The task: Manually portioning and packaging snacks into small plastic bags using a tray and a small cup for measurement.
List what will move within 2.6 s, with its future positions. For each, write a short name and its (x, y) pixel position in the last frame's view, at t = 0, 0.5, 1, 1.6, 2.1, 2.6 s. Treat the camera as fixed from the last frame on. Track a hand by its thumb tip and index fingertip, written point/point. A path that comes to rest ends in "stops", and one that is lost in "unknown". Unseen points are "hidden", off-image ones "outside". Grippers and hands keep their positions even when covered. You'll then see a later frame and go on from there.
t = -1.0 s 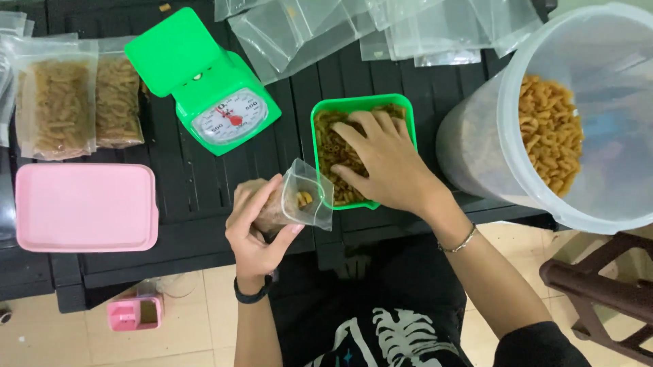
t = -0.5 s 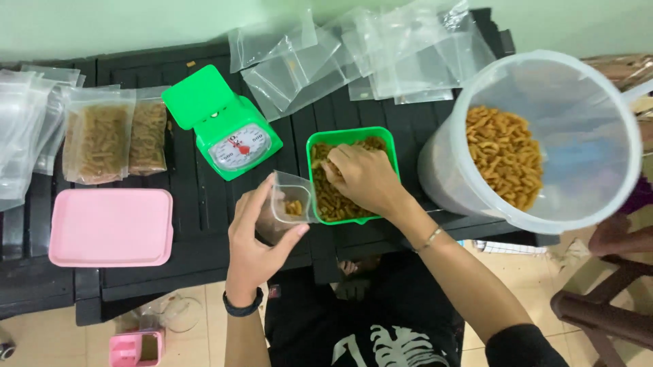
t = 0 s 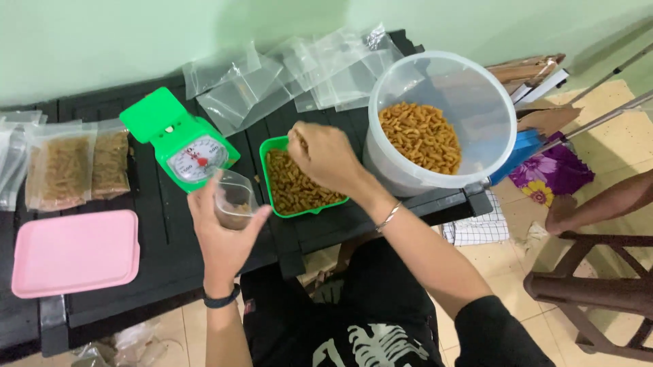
small clear zip bag partly filled with snacks: (234, 202) (142, 233) (165, 240) (185, 232) (192, 229) (197, 224)
handful of brown macaroni snacks: (301, 144) (444, 72) hidden hidden hidden hidden
left hand: (272, 211)/(220, 173) (174, 222)/(133, 207) (190, 232)/(148, 212) (208, 220)/(169, 204) (220, 217)/(182, 201) (221, 218)/(193, 199)
right hand: (293, 133)/(307, 153) (427, 68)/(442, 94) (437, 94)/(419, 73) (259, 185)/(243, 180) (229, 187)/(231, 194) (258, 182)/(251, 171)

